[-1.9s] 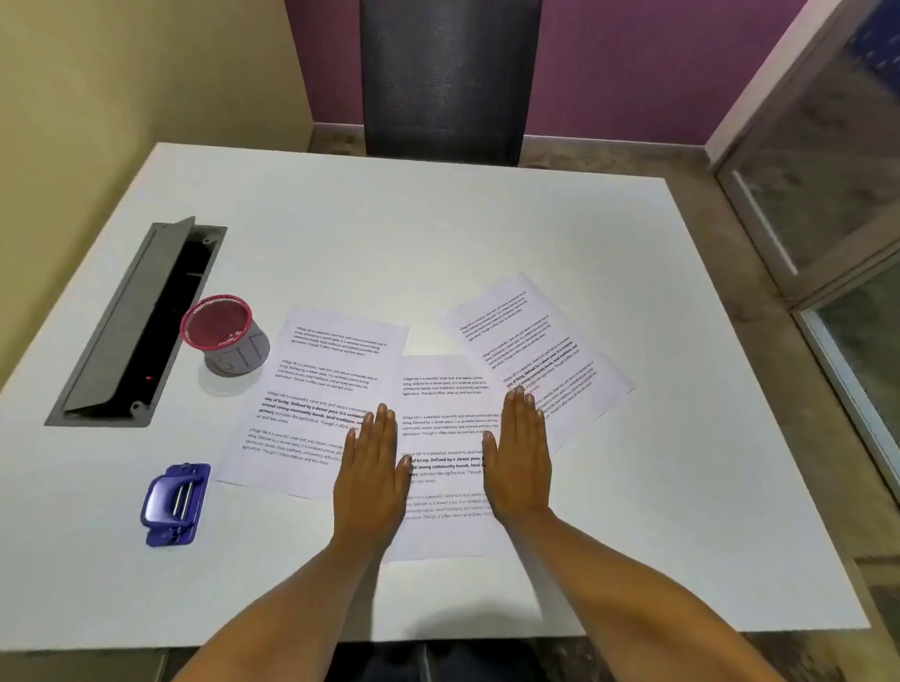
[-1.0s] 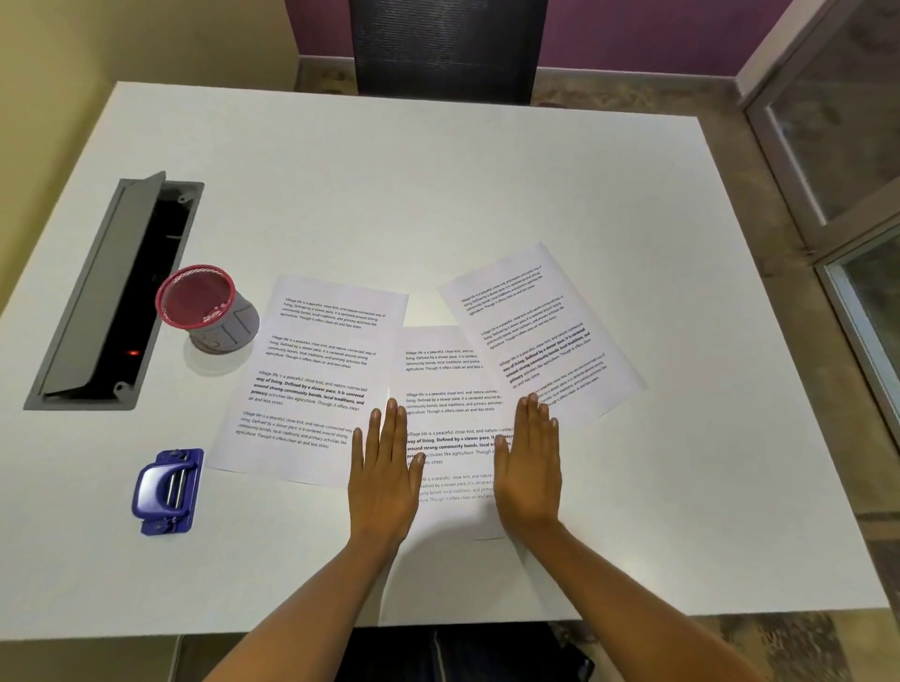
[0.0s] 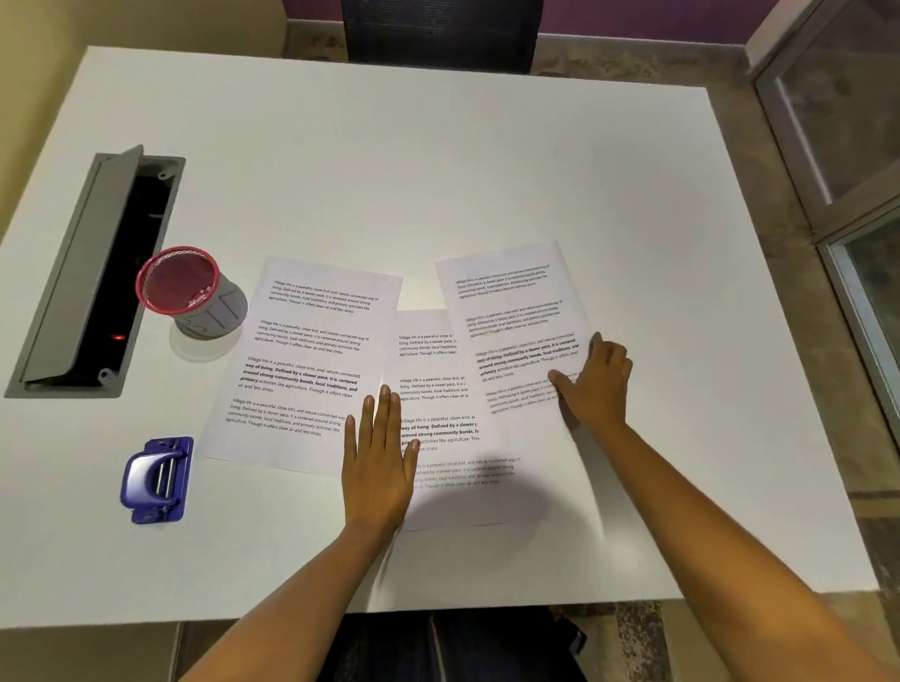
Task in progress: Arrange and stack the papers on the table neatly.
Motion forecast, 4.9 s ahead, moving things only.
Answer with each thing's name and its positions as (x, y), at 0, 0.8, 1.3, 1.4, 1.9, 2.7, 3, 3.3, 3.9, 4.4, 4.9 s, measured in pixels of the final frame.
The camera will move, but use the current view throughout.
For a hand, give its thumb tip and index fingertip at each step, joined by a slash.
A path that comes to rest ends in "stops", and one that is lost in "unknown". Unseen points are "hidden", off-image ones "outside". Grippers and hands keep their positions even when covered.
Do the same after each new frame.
printed paper sheet: (519, 335) (484, 380) (465, 382) (463, 382) (494, 379) (391, 379) (366, 393) (349, 381) stops
printed paper sheet: (449, 415) (449, 415) (461, 516) (463, 517) hidden hidden hidden hidden hidden hidden hidden
printed paper sheet: (307, 361) (307, 361) (307, 361) (307, 361) (307, 361) (301, 383) (283, 395) hidden hidden hidden hidden
left hand: (409, 440)/(387, 398) (410, 439)/(382, 398) (410, 439)/(383, 398) (409, 439)/(384, 398) (323, 430)/(298, 389) (249, 427)/(264, 420) (295, 419)/(270, 413) (304, 416)/(276, 410) (312, 431)/(285, 415) stops
right hand: (548, 377)/(597, 342) (503, 440)/(550, 417) (515, 409)/(523, 422) (519, 412)/(522, 419) (571, 405)/(572, 393) (465, 414)/(467, 404) (445, 426)/(449, 411) (412, 423)/(429, 399) (411, 410)/(420, 405) (403, 423)/(437, 404) (396, 415)/(431, 399)

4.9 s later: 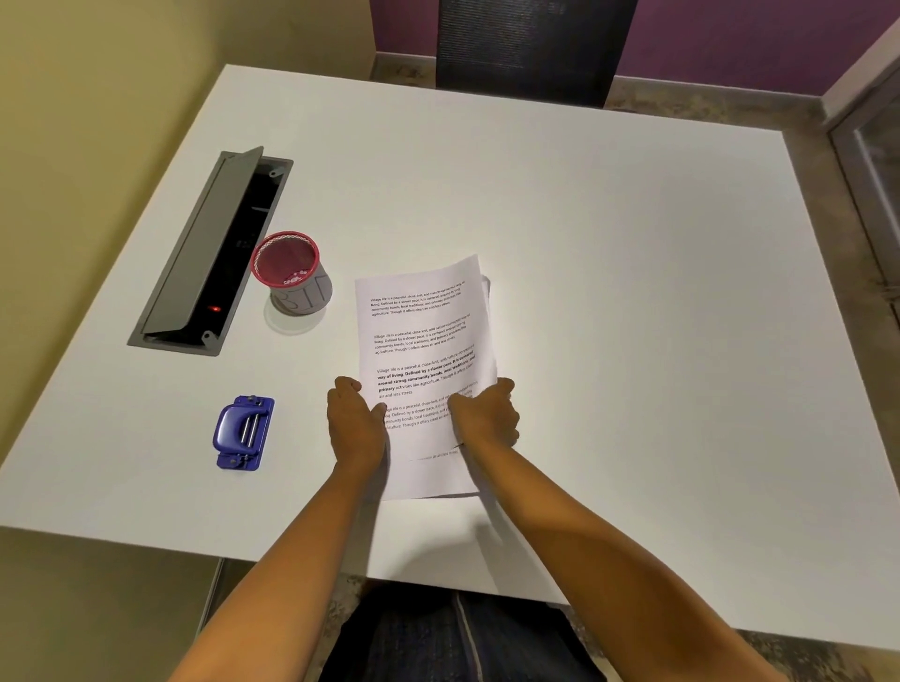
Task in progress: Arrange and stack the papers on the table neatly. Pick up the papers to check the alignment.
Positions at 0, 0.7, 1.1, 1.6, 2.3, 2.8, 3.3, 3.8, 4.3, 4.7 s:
printed paper sheet: (427, 366) (434, 363) (464, 356) (487, 318) (533, 333) (532, 347) (524, 350) (523, 362) (474, 321) (504, 325)
left hand: (380, 407)/(358, 391) (374, 402)/(360, 386) (392, 354)/(390, 337) (425, 339)/(420, 315) (443, 306)/(445, 298) (429, 327)/(440, 320) (425, 350)/(438, 344) (421, 358)/(441, 362) (382, 340)/(386, 322) (371, 361)/(370, 335)
right hand: (458, 402)/(490, 393) (504, 401)/(500, 388) (535, 393)/(536, 378) (565, 370)/(562, 352) (611, 344)/(613, 334) (613, 366)/(610, 361) (606, 373)/(600, 368) (592, 383)/(602, 374) (552, 410)/(551, 386) (627, 373)/(622, 363)

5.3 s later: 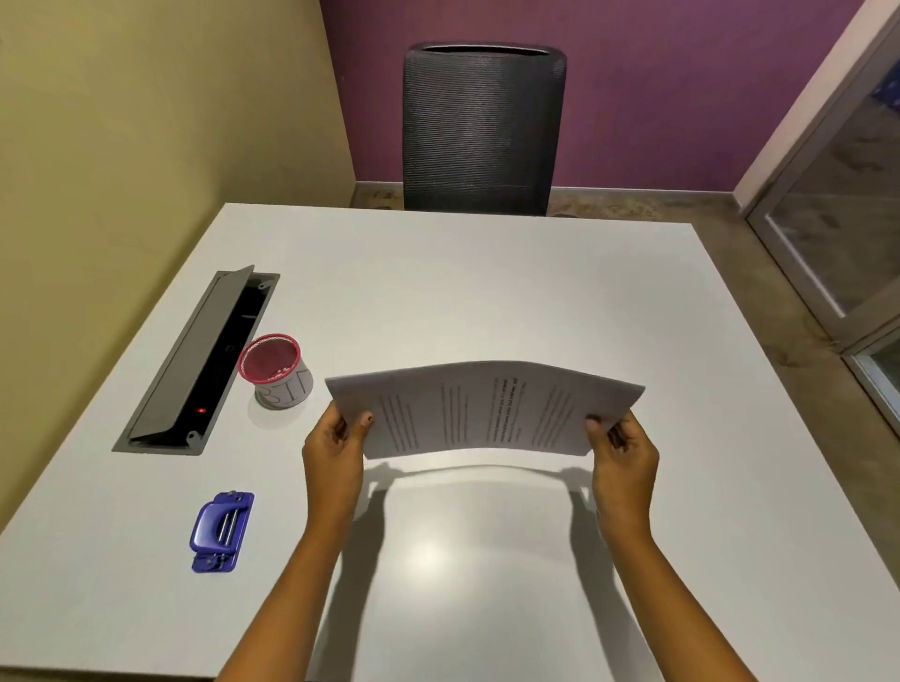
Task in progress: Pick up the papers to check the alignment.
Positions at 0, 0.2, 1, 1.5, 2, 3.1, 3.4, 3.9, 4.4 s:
printed paper sheet: (481, 408) (481, 424) (479, 433) (482, 440) (466, 426) (487, 378) (487, 394) (491, 413) (491, 416)
left hand: (365, 417)/(366, 397) (367, 424)/(372, 415) (370, 443)/(378, 433) (372, 451)/(378, 433) (368, 447)/(375, 443) (410, 384)/(417, 368) (412, 400)/(413, 381) (418, 410)/(426, 397) (414, 423)/(423, 408)
right hand: (587, 422)/(587, 410) (582, 432)/(583, 424) (579, 442)/(577, 429) (578, 453)/(576, 441) (556, 478)/(589, 472) (553, 415)/(547, 411) (551, 423)/(554, 413) (553, 431)/(560, 418) (553, 438)/(554, 424)

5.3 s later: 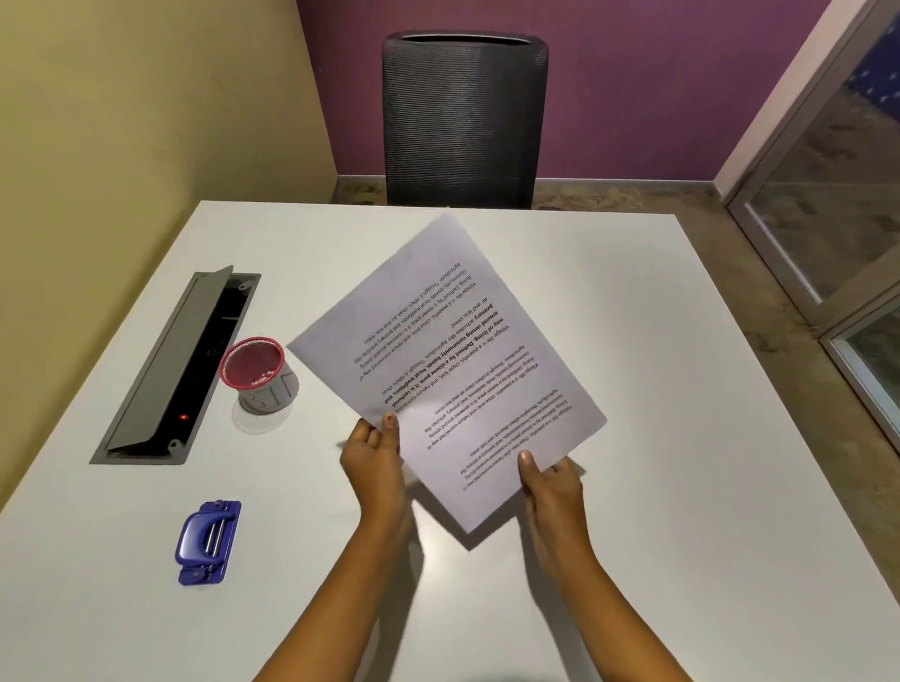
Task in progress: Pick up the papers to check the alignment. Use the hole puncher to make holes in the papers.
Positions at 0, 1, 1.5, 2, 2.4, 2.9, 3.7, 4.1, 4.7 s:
printed paper sheet: (450, 377) (478, 398) (480, 431) (481, 435) (482, 442) (466, 439) (467, 428) (470, 451) (467, 464)
left hand: (389, 418)/(391, 404) (362, 403)/(367, 404) (362, 431)/(371, 430) (368, 440)/(374, 435) (370, 451)/(377, 446) (353, 450)/(357, 448) (392, 508)/(396, 505) (261, 537)/(266, 516) (187, 533)/(189, 534)
right hand: (523, 453)/(531, 432) (584, 420)/(581, 410) (587, 433)/(588, 434) (586, 442)/(584, 436) (586, 450)/(584, 445) (577, 444)/(597, 429) (512, 465)/(515, 446) (527, 476)/(522, 469) (521, 478)/(518, 476)

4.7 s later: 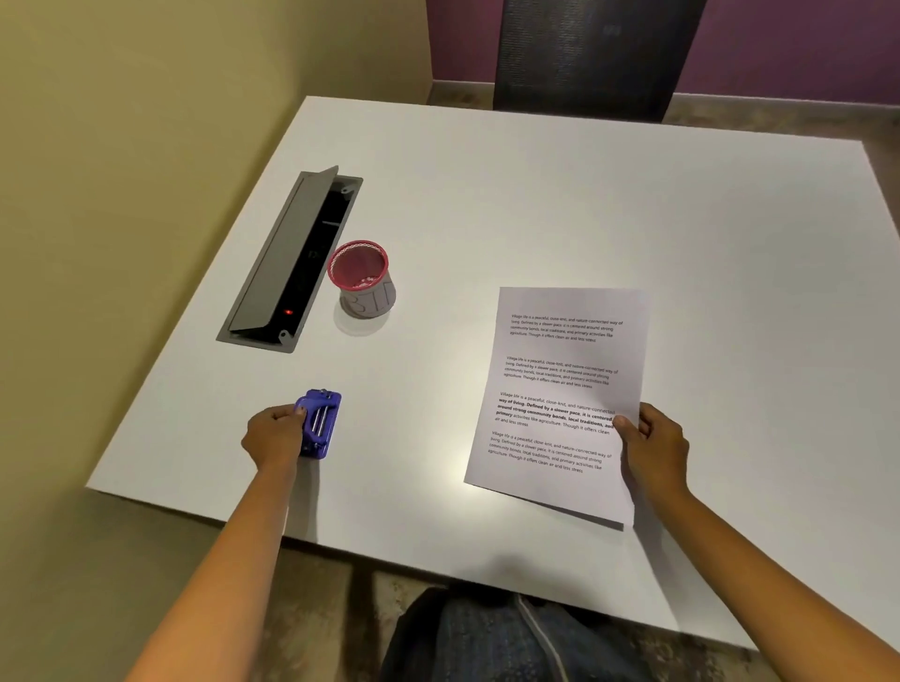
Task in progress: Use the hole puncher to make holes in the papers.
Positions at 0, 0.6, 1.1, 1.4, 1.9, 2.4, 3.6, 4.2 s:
printed paper sheet: (561, 397) (560, 406) (562, 407) (559, 404) (537, 402) (528, 403) stops
blue hole puncher: (315, 423) (417, 394) (457, 396) stops
left hand: (298, 413)/(299, 414) (404, 384)/(405, 380) (447, 387)/(448, 385) stops
right hand: (620, 420)/(617, 417) (623, 428)/(620, 419) (625, 432)/(620, 423) (621, 428)/(617, 417) (596, 425)/(593, 412) (588, 425)/(585, 412) stops

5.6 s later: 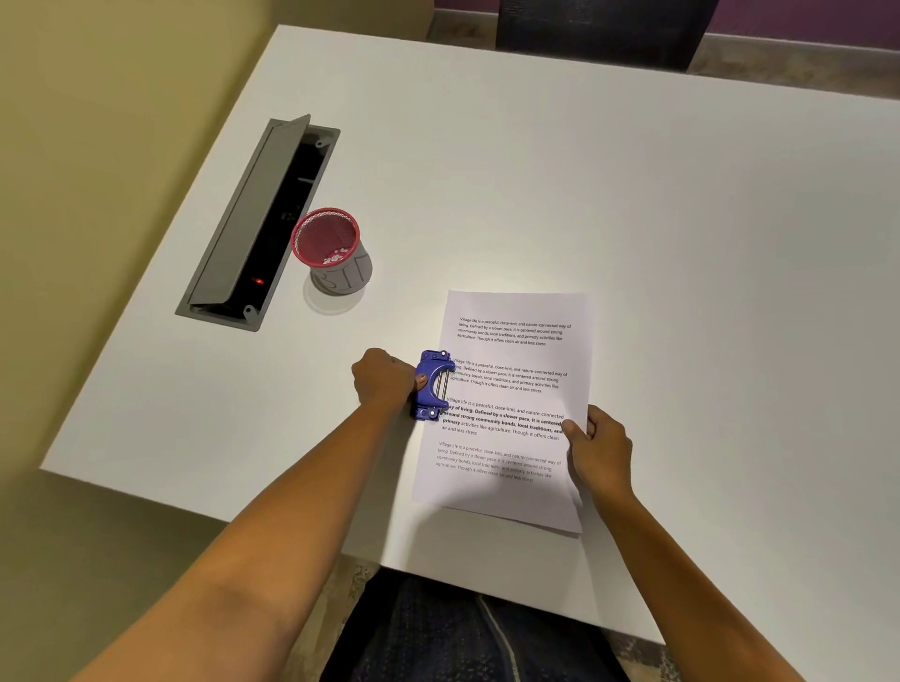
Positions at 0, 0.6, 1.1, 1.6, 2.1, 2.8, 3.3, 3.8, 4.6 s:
printed paper sheet: (509, 404) (509, 404) (508, 403) (512, 404) (566, 405) (584, 378) (592, 376) (587, 381) (615, 380)
blue hole puncher: (432, 384) (433, 383) (438, 390) (439, 403) (441, 403) (456, 441) stops
left hand: (407, 378)/(400, 376) (405, 382)/(402, 377) (411, 377)/(404, 375) (414, 374)/(416, 382) (426, 369)/(411, 371) (489, 387)/(480, 392) (442, 351)/(454, 372) (498, 315)/(491, 330) (493, 363)/(496, 368)
right hand: (570, 423)/(571, 410) (568, 423)/(570, 412) (570, 423)/(568, 410) (578, 424)/(578, 412) (628, 437)/(632, 420) (650, 419)/(652, 407) (664, 422)/(663, 406) (661, 421)/(662, 408) (688, 419)/(690, 406)

